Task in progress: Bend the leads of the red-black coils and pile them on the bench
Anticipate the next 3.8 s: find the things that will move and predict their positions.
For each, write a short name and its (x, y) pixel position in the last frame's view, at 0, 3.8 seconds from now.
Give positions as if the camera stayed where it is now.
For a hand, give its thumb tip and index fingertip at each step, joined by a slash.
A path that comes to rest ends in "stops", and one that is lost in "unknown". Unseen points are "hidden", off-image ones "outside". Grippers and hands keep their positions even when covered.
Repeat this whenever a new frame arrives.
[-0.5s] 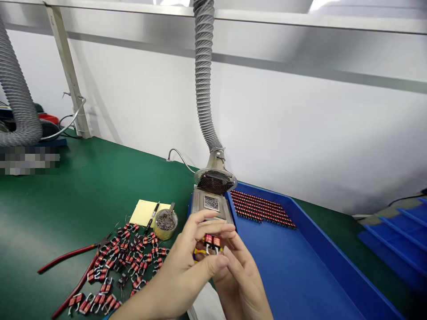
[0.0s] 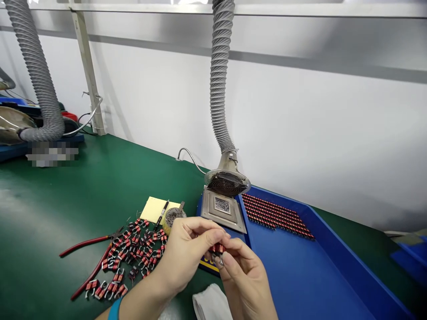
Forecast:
pair of red-black coils: (217, 249) (299, 227)
right hand: (223, 252)/(222, 246) (290, 229)/(292, 225)

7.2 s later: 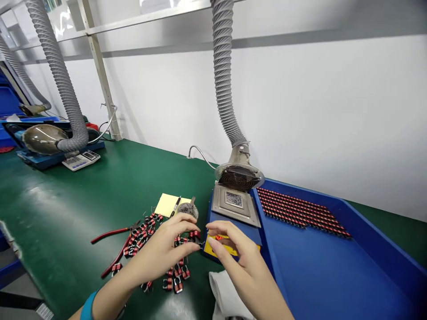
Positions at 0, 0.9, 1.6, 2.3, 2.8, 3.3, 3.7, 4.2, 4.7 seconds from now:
pair of red-black coils: (195, 235) (225, 223) (234, 255) (230, 241) (217, 234) (213, 234) hidden hidden hidden
left hand: (196, 243)/(201, 237) (207, 197)/(204, 186) (252, 287)/(251, 222) (240, 254)/(248, 226) (234, 232)/(238, 244) (234, 230)/(236, 246) (232, 238)/(241, 252) (231, 235)/(240, 249) (234, 236)/(244, 251)
right hand: (208, 238)/(201, 234) (229, 226)/(229, 220) (274, 232)/(268, 251) (242, 232)/(238, 248) (238, 233)/(235, 239) (234, 244)/(234, 254) (246, 242)/(240, 254) (243, 243)/(234, 241) (244, 245)/(237, 243)

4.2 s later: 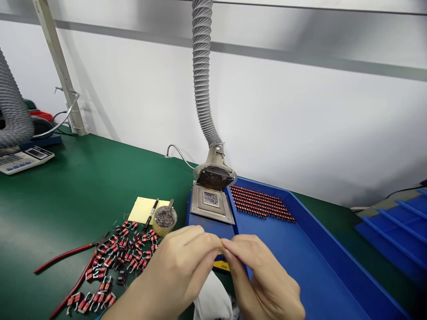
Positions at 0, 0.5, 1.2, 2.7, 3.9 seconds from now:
pair of red-black coils: hidden hidden hidden (202, 259) (196, 238)
left hand: (214, 243)/(222, 256) (217, 245)/(227, 259) (216, 243)/(225, 256) (219, 250)/(227, 268) (205, 221)/(207, 224)
right hand: (225, 250)/(218, 252) (226, 251)/(221, 253) (227, 251)/(221, 252) (231, 254)/(229, 258) (203, 238)/(202, 230)

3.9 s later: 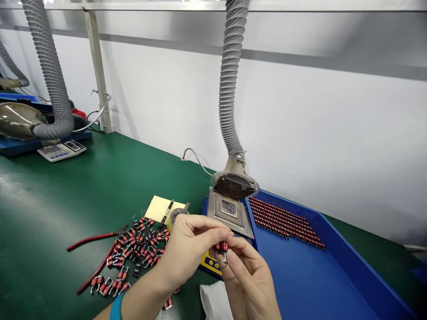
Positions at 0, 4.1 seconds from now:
pair of red-black coils: (221, 246) (301, 248)
right hand: (228, 248)/(226, 239) (300, 236)/(300, 236)

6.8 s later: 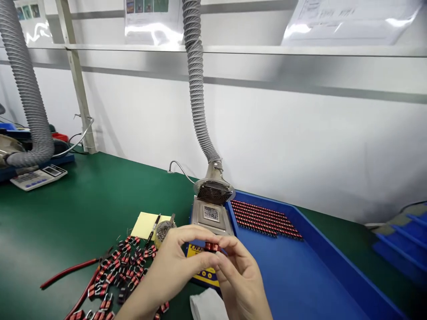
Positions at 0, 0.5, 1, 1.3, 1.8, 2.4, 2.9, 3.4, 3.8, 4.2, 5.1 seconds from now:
pair of red-black coils: (212, 246) (205, 244) (209, 267) (207, 271) (206, 266) (191, 258) (189, 258) (191, 267) (190, 268) (190, 273) hidden
left hand: (221, 256)/(221, 247) (198, 232)/(196, 212) (224, 293)/(222, 240) (220, 301)/(220, 239) (218, 288)/(223, 243) (210, 256)/(210, 269) (210, 253)/(207, 267) (206, 258)/(211, 273) (204, 256)/(212, 272) (205, 259)/(213, 273) (207, 261)/(215, 278)
right hand: (214, 249)/(217, 248) (208, 247)/(210, 244) (221, 258)/(216, 265) (240, 249)/(231, 258) (215, 254)/(212, 270) (213, 257)/(211, 262) (212, 257)/(211, 264) (217, 263)/(209, 270) (217, 267)/(209, 266) (223, 265)/(218, 271) (225, 258)/(219, 287)

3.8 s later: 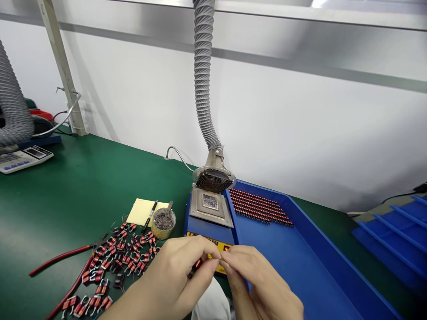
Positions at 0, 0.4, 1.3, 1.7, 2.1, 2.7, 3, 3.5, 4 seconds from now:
pair of red-black coils: (195, 266) (196, 272) hidden hidden hidden (199, 266) (199, 240) (199, 248) (193, 250)
left hand: (211, 253)/(220, 270) (213, 256)/(222, 272) (215, 259)/(224, 277) (215, 261)/(224, 277) (216, 259)/(225, 274) (220, 260)/(221, 277) (215, 246)/(212, 223) (208, 232)/(207, 234) (198, 228)/(197, 222)
right hand: (225, 263)/(219, 265) (233, 263)/(230, 272) (236, 255)/(228, 286) (231, 255)/(226, 287) (226, 258)/(221, 266) (238, 262)/(233, 272) (234, 249)/(232, 263) (204, 245)/(203, 241) (199, 245)/(197, 244)

